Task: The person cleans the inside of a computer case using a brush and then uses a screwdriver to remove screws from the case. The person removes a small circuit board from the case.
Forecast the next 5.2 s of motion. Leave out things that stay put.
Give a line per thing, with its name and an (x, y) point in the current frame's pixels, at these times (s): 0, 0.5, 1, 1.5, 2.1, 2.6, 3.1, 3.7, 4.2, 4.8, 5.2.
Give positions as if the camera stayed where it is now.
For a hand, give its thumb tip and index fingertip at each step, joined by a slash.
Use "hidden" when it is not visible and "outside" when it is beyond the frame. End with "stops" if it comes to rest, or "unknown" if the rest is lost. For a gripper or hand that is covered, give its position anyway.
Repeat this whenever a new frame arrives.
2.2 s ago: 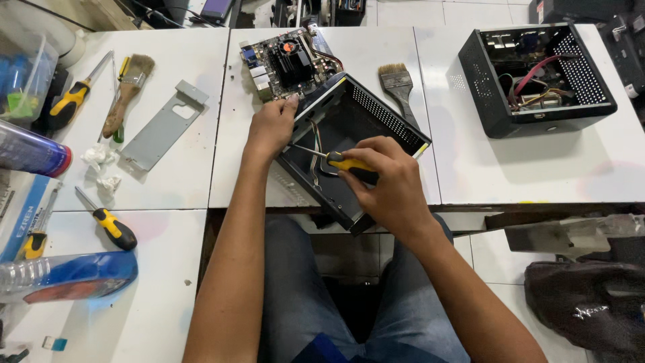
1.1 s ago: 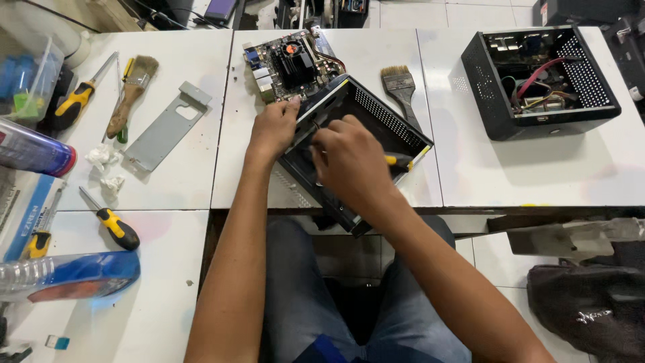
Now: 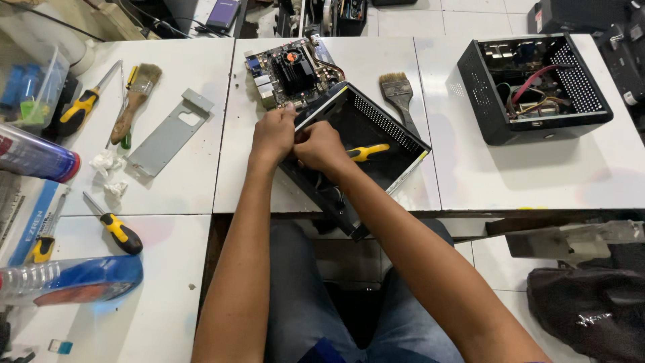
yellow and black screwdriver: (355, 154) (355, 154) (355, 154) (355, 154) (355, 154) (355, 154) (348, 159) (392, 130) (387, 133) stops
tiny screw: hidden hidden hidden (244, 121) (221, 145) (226, 149) stops
left hand: (290, 102)/(301, 115) (289, 104)/(299, 115) (290, 104)/(300, 115) (216, 134)/(223, 127) (184, 145)/(190, 135) (196, 143)/(197, 133) (321, 96)/(325, 91) (334, 115)/(320, 109) stops
right hand: (290, 150)/(295, 151) (291, 149)/(291, 154) (296, 149)/(298, 148) (246, 123)/(245, 122) (227, 145)/(222, 144) (373, 140)/(370, 126) (373, 165)/(366, 146) (393, 141)/(401, 126) (391, 144)/(397, 131) stops

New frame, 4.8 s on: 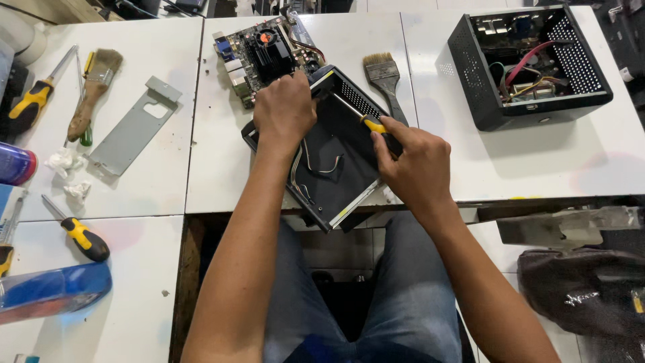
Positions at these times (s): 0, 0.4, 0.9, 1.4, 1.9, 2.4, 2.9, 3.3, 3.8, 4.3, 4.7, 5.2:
yellow and black screwdriver: (370, 122) (370, 123) (372, 117) (374, 116) (367, 114) (370, 112) (371, 109) (370, 118) (371, 111) (374, 110) (377, 102) (373, 106)
left hand: (316, 102)/(299, 90) (314, 101)/(299, 90) (311, 99)/(300, 90) (299, 95)/(302, 95) (299, 95)/(303, 89) (299, 96)/(303, 91) (300, 96)/(302, 93) (313, 103)/(297, 92) stops
right hand: (373, 135)/(379, 120) (373, 132)/(381, 122) (375, 126)/(386, 125) (390, 126)/(387, 107) (378, 120)/(384, 113) (379, 120)/(396, 101) (384, 116)/(390, 110) (379, 138)/(379, 115) (378, 116)/(387, 107) (382, 113)/(397, 108) (379, 107)/(398, 91) (382, 116)/(382, 121)

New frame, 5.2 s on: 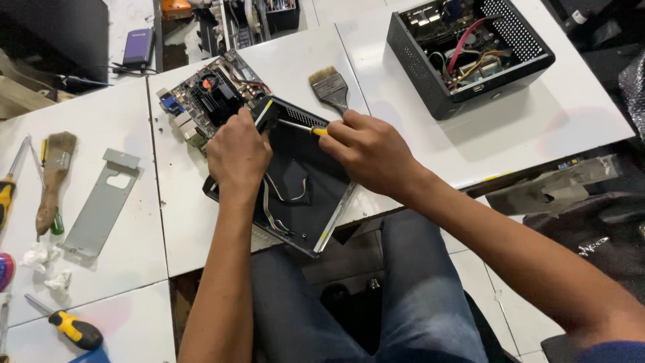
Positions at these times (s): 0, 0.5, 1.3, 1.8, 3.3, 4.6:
right hand: (327, 140)/(330, 143) (336, 125)/(344, 111) (327, 148)/(330, 119) (324, 145)/(333, 132) (330, 145)/(328, 124) (332, 134)/(342, 133)

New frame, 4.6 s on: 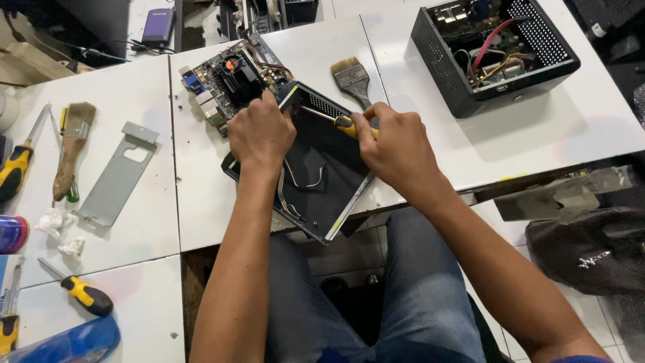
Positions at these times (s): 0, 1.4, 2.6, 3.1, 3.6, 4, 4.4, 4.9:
right hand: (356, 121)/(364, 121) (343, 129)/(350, 118) (346, 141)/(347, 117) (343, 146)/(347, 120) (353, 151)/(346, 121) (354, 146)/(356, 121) stops

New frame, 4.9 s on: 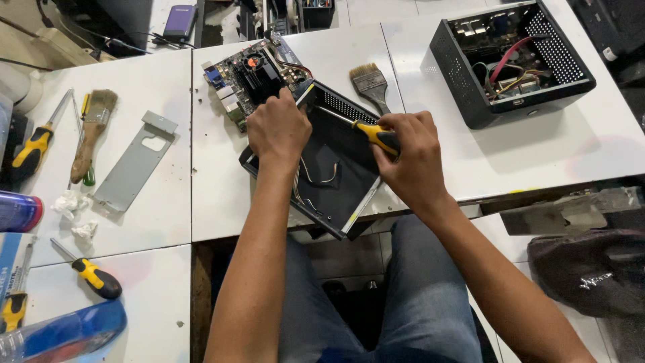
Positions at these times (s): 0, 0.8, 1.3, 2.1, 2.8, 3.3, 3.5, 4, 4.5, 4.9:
yellow and black screwdriver: (363, 127) (327, 181) (327, 181) (327, 181) (327, 181) (329, 188) (329, 183) (333, 174) (348, 167) (350, 156)
empty black computer case: (324, 159) (326, 159) (330, 158) (333, 163) (338, 162) (338, 161) (333, 163) (336, 166) stops
black front panel with small circuit board and wires: (276, 120) (275, 120) (274, 119) (277, 122) (290, 128) (283, 121) (278, 119) (276, 120) (280, 119) (264, 88)
tiny screw: hidden hidden hidden (266, 88) (198, 172) stops
left hand: (303, 109)/(285, 104) (304, 108)/(287, 106) (299, 105)/(286, 106) (303, 110)/(290, 102) (292, 105)/(289, 104) (311, 116)/(293, 104) (303, 104)/(290, 105) (299, 102)/(291, 110) (291, 113)/(295, 106) (262, 84)/(275, 75)
right hand: (373, 145)/(377, 124) (323, 108)/(326, 102) (312, 103)/(321, 99) (271, 96)/(267, 91) (185, 138)/(178, 132) (320, 174)/(328, 148) (326, 167)/(325, 137) (320, 170)/(318, 142) (334, 147)/(326, 122) (341, 135)/(327, 121)

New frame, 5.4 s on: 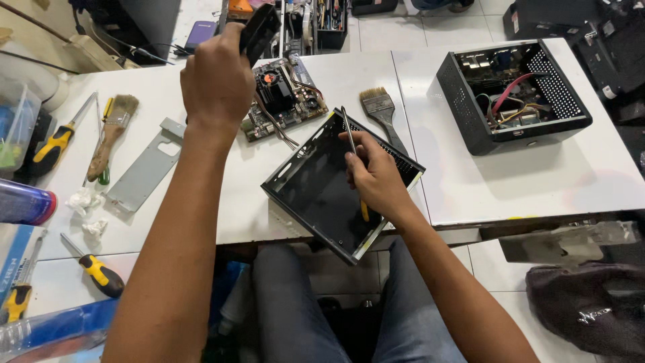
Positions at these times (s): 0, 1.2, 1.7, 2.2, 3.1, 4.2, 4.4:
yellow and black screwdriver: (358, 173) (357, 174) (356, 177) (362, 177) (360, 176) (376, 174) (364, 178)
empty black computer case: (343, 186) (342, 186) (343, 187) (343, 193) (346, 195) (355, 201) (355, 201)
black front panel with small circuit board and wires: (234, 61) (239, 25) (236, 28) (213, 38) (200, 56) (315, 129) (315, 131)
left hand: (237, 51)/(241, 36) outside (263, 4)/outside (244, 7)/outside (205, 38)/(220, 18) (282, 99)/(338, 121) (283, 97)/(339, 118)
right hand: (349, 154)/(337, 140) (341, 159)/(336, 141) (343, 161)/(334, 142) (350, 163)/(342, 144) (352, 166)/(341, 142) (325, 163)/(335, 164) (329, 173)/(338, 177)

